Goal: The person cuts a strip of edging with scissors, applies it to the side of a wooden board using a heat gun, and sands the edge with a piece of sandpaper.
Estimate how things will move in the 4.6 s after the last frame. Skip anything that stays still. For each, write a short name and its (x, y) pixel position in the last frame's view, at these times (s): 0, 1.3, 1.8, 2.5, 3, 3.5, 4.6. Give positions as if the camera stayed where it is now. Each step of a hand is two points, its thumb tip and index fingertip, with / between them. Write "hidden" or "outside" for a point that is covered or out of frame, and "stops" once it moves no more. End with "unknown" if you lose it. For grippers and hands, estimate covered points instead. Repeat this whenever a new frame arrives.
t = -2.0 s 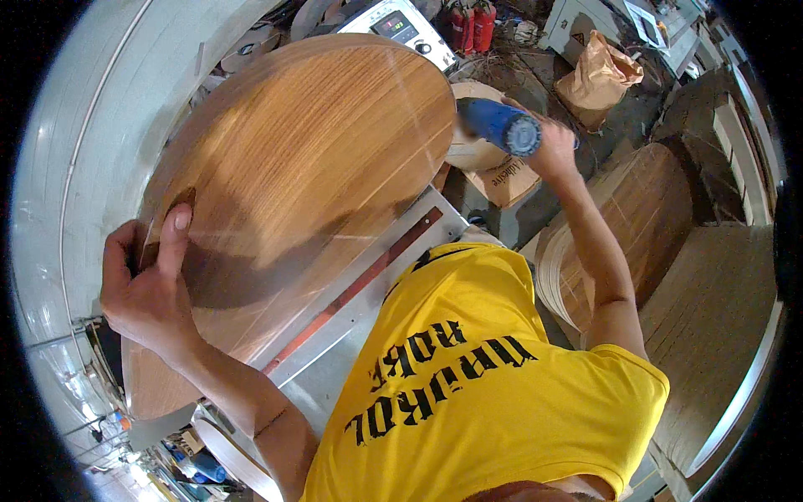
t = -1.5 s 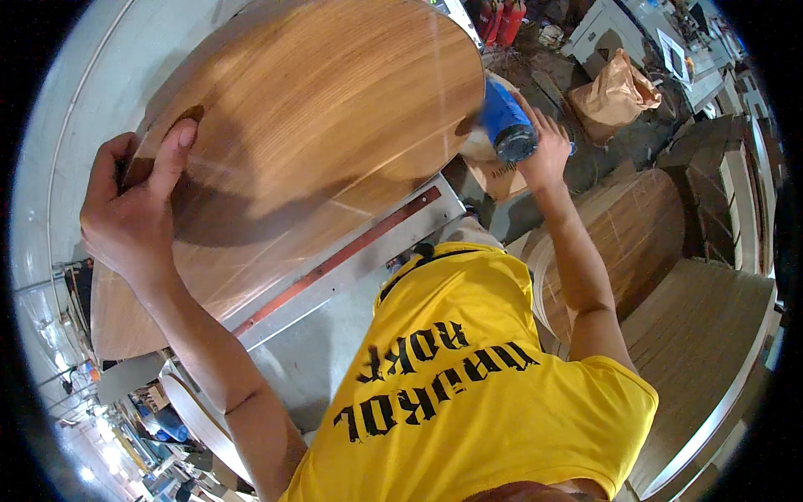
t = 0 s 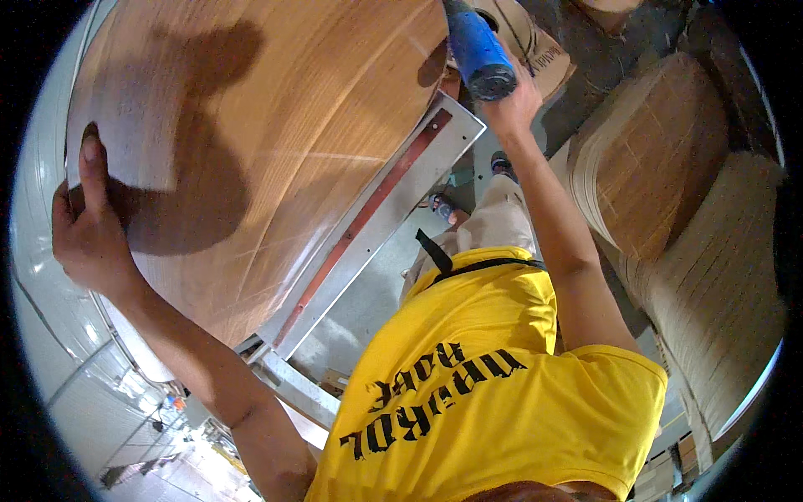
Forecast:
blue heat gun: (477, 50) (522, 149) (531, 139) (528, 151) (525, 141) (533, 129) (535, 130)
oval wooden board: (245, 144) (243, 142) (257, 122) (257, 111) (253, 114) (261, 113) (263, 111)
small brown sandpaper piece: (79, 188) (73, 186) (73, 169) (78, 97) (77, 104) stops
left hand: (99, 145)/(72, 184) (92, 146)/(77, 186) (89, 123)/(85, 171) (87, 93)/(81, 154) (84, 105)/(76, 155) stops
right hand: (469, 77)/(498, 38) (546, 147)/(524, 119) (558, 141)/(538, 112) (549, 153)/(532, 124) (548, 142)/(531, 113) (548, 139)/(547, 100) (556, 131)/(542, 102)

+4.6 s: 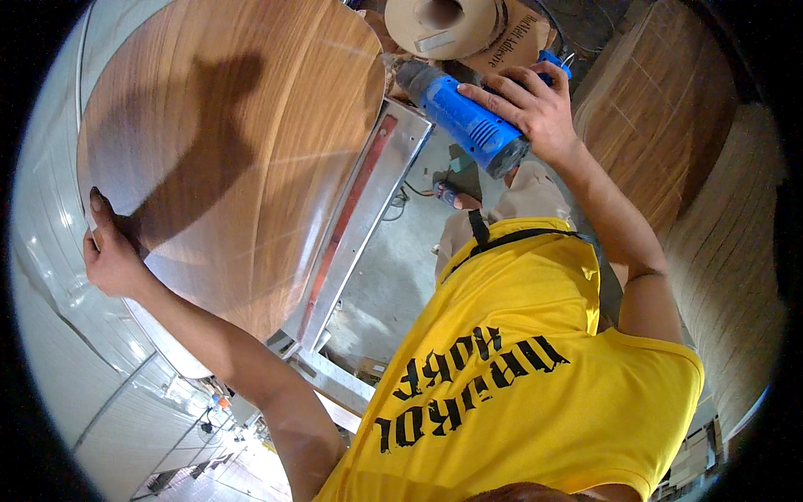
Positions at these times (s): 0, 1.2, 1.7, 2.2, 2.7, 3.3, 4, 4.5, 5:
blue heat gun: (464, 117) (460, 115) (463, 103) (459, 92) (455, 86) (463, 49) (415, 16) (426, 55) (420, 90)
oval wooden board: (232, 157) (231, 155) (231, 160) (231, 161) (232, 162) (237, 158) (244, 184) stops
small brown sandpaper piece: (95, 193) (98, 195) (100, 195) (101, 195) (104, 196) (107, 231) (103, 234) (97, 237) (102, 229)
right hand: (495, 110)/(459, 87) (495, 107)/(456, 87) (497, 99)/(463, 72) (492, 91)/(461, 59) (476, 100)/(460, 50) (485, 56)/(465, 16) (434, 23)/outside (440, 56)/(426, 33) (437, 82)/(413, 63)

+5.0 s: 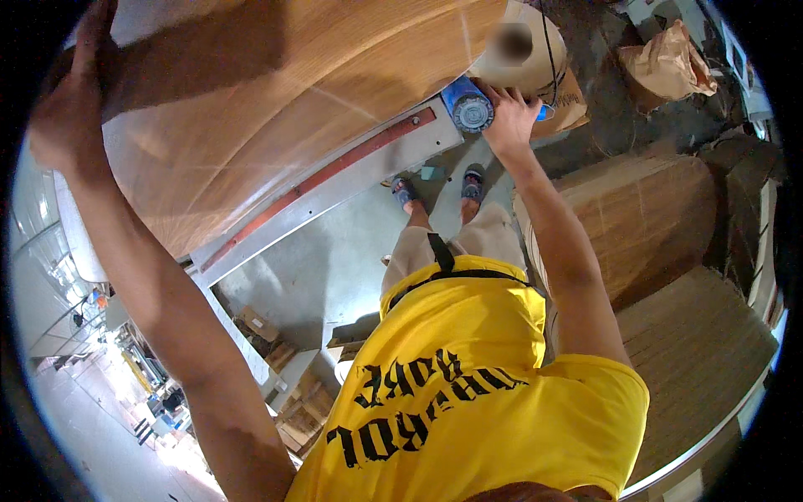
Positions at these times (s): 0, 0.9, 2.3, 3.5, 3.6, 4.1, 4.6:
blue heat gun: (465, 104) (532, 39) (641, 1) hidden hidden hidden hidden
oval wooden board: (257, 94) (266, 80) (238, 68) (225, 73) (223, 74) (236, 69) (241, 71)
small brown sandpaper piece: (78, 54) (97, 43) (125, 14) stops
left hand: (102, 23)/(72, 69) (131, 10)/(93, 38) outside/(127, 17) outside/(132, 21) outside/(127, 22) outside/(129, 15) outside/(125, 16)
right hand: (484, 107)/(478, 79) (553, 49)/(546, 13) (668, 61)/(696, 30) unknown

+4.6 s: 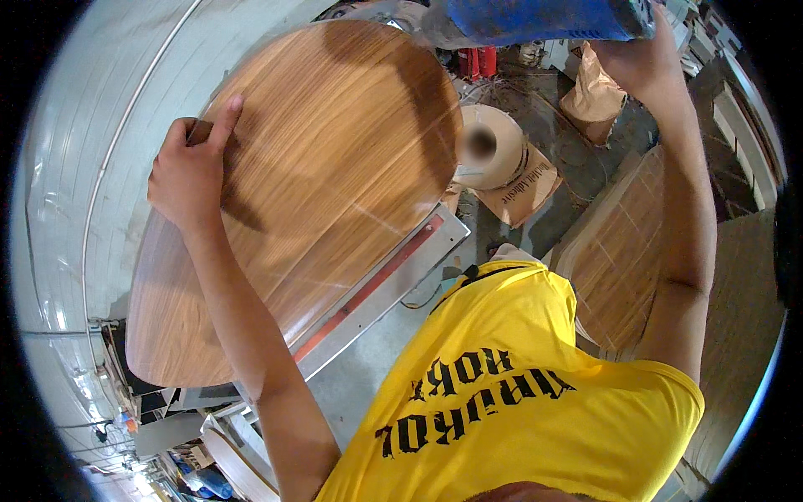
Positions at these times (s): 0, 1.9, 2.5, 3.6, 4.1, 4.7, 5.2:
blue heat gun: (527, 19) hidden (389, 271) (353, 273) (352, 276) (382, 259) (395, 261)
oval wooden board: (301, 195) (247, 261) (250, 258) (243, 259) (241, 259) (244, 251) (247, 250)
small brown sandpaper piece: (201, 131) (190, 242) hidden hidden hidden hidden hidden
left hand: (239, 106)/(198, 132) (226, 223)/(192, 205) (162, 183)/(179, 180) (143, 182)/(172, 173) (141, 186)/(171, 175) (137, 189)/(169, 180) (137, 196)/(169, 185)

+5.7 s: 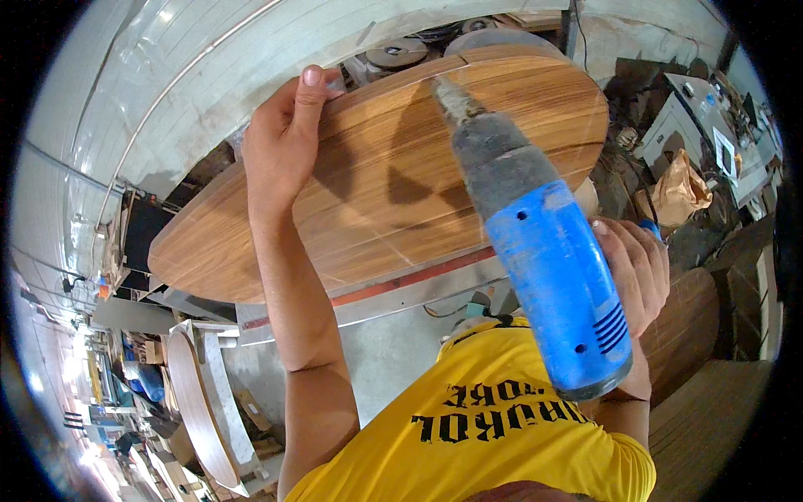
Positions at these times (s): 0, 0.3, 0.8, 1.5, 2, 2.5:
blue heat gun: (543, 247) (543, 248) (566, 240) (554, 249) (548, 249) (566, 247)
right hand: (586, 255)/(599, 220) (585, 255)/(597, 220) (600, 249)/(619, 215) (589, 257)/(609, 221) (583, 257)/(601, 221) (596, 255)/(616, 222)

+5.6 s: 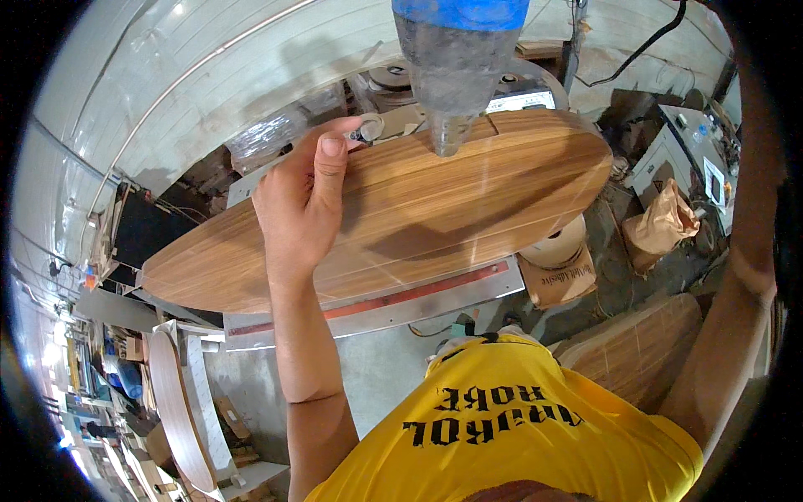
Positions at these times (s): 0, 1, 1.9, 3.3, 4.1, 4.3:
blue heat gun: (459, 38) (490, 31) (485, 31) (461, 117) (454, 126) (378, 142)
oval wooden board: (383, 213) (388, 208) (388, 206) (364, 219) (350, 224) (370, 235)
left hand: (332, 125)/(351, 125) (327, 124)/(345, 120) (323, 121)/(341, 118) (322, 93)/(248, 78) (322, 87)/(250, 72) (301, 85)/(232, 81)
right hand: (525, 20)/outside (553, 18)/outside (566, 28)/outside (537, 113)/(464, 62) (520, 121)/(456, 68) (463, 124)/(382, 83)

